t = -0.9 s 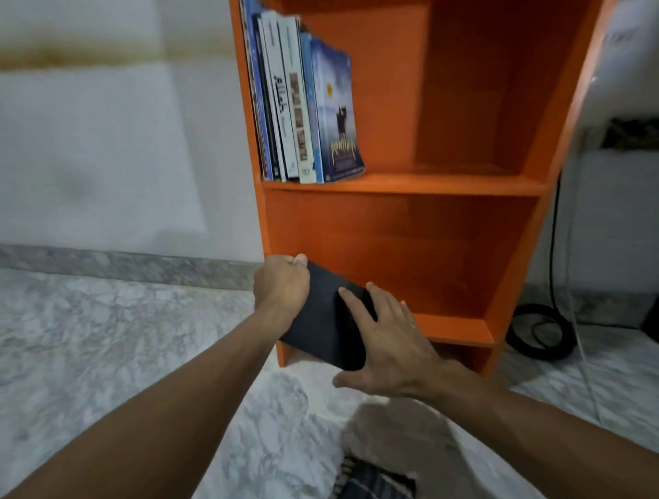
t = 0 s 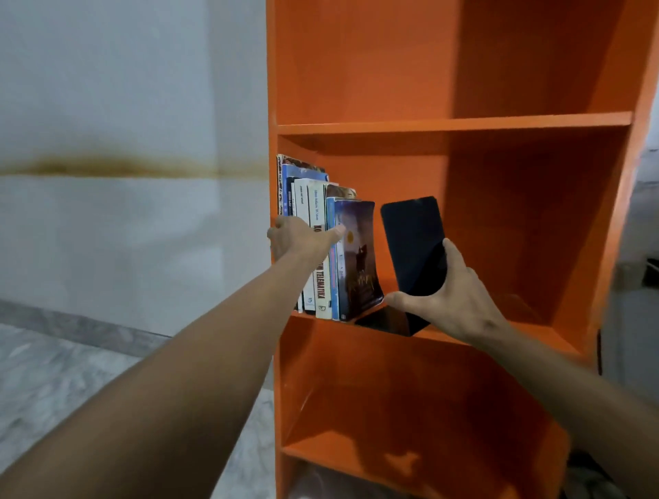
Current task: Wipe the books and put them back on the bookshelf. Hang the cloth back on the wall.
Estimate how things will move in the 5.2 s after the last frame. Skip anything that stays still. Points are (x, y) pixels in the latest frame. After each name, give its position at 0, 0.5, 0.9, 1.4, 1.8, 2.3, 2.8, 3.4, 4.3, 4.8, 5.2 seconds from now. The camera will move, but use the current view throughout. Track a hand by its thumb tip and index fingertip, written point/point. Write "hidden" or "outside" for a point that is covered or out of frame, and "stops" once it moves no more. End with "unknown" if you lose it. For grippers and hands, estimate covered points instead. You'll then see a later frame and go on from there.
black metal bookend: (414, 257) (405, 273) (405, 269) (347, 267) (335, 265) (340, 261) (348, 260) stops
gray plaid cloth: outside outside outside outside outside outside outside outside outside outside (333, 385)
left hand: (343, 225)/(290, 224) (368, 241)/(279, 224) (358, 235)/(288, 216) (354, 223)/(283, 213) (337, 213)/(276, 221) (331, 217)/(273, 216) (318, 307)/(286, 293) outside outside outside (305, 338)/(306, 351)
right hand: (385, 299)/(426, 241) (403, 303)/(418, 244) (416, 298)/(414, 242) (348, 305)/(362, 269) (318, 318)/(352, 266) (316, 316)/(354, 266) (331, 346)/(350, 312) outside outside outside (385, 343)/(389, 335)

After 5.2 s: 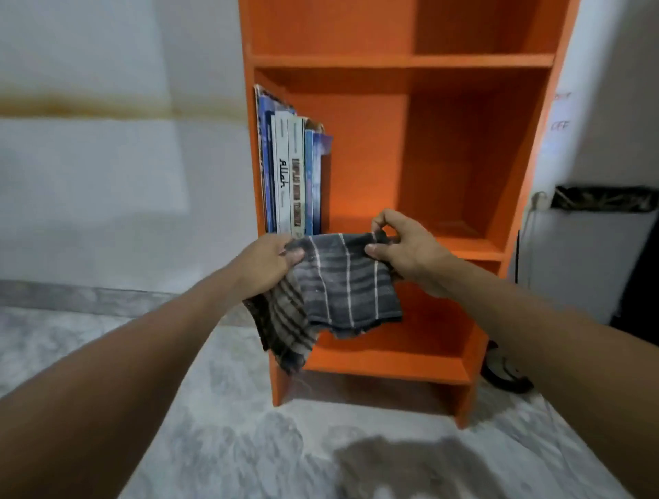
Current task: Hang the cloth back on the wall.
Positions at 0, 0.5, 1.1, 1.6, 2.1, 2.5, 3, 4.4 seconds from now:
gray plaid cloth: (327, 288) outside outside outside outside outside outside outside
left hand: (303, 251)/(304, 263) outside outside outside outside outside outside outside
right hand: (370, 248)/(373, 239) outside outside outside outside outside outside outside

